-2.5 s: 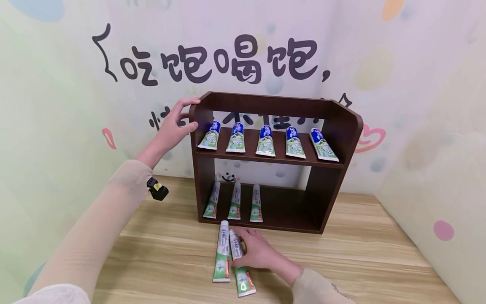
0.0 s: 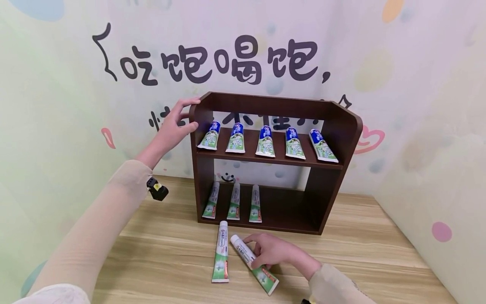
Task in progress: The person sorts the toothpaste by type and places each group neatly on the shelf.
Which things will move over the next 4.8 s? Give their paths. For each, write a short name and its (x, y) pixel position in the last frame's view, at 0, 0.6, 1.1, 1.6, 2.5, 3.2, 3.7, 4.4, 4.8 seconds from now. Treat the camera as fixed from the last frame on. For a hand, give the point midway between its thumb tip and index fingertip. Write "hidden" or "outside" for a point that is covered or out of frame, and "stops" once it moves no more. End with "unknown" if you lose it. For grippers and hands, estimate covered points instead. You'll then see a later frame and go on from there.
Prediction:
green and white toothpaste tube: (253, 263) (254, 257) (257, 247) (261, 234) (277, 209) (278, 199) (278, 197) (278, 206) (279, 207)
right hand: (246, 254) (248, 247) (251, 237) (257, 225) (275, 200) (276, 193) (276, 195) (278, 202) (278, 203)

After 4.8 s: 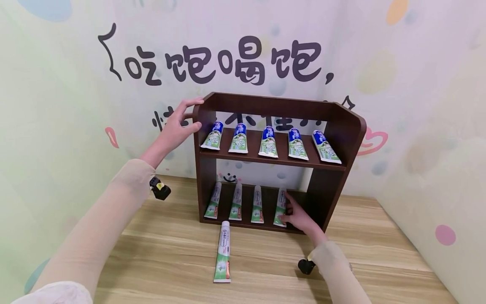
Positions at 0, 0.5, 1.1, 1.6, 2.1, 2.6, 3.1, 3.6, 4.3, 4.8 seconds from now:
right hand: (281, 203) (279, 208) (279, 208) (279, 208) (280, 208) (281, 207) (275, 198) (260, 199) (238, 210) (228, 223)

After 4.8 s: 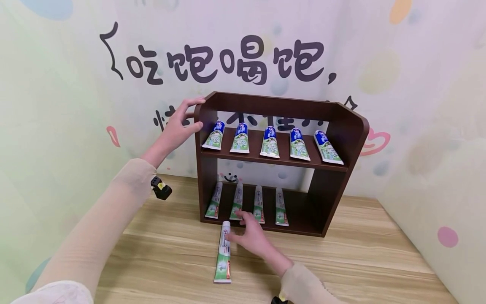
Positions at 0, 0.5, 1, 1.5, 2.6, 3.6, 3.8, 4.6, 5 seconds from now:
green and white toothpaste tube: (224, 253) (224, 252) (225, 253) (227, 252) (241, 254) (242, 247) (246, 239) (269, 208) (279, 199)
right hand: (229, 223) (222, 234) (218, 238) (218, 243) (232, 250) (233, 242) (238, 233) (264, 195) (275, 188)

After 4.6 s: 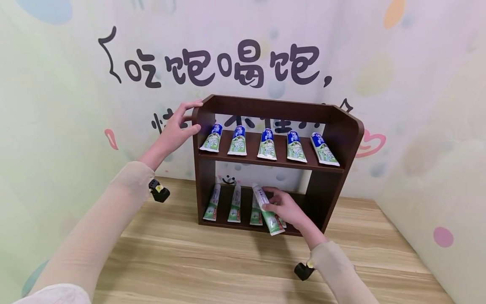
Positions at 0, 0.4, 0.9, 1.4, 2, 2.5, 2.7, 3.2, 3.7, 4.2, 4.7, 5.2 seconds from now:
green and white toothpaste tube: (267, 209) (277, 200) (290, 196) (297, 206) (297, 211) stops
right hand: (262, 197) (273, 189) (286, 190) (295, 199) (295, 205) (294, 210) stops

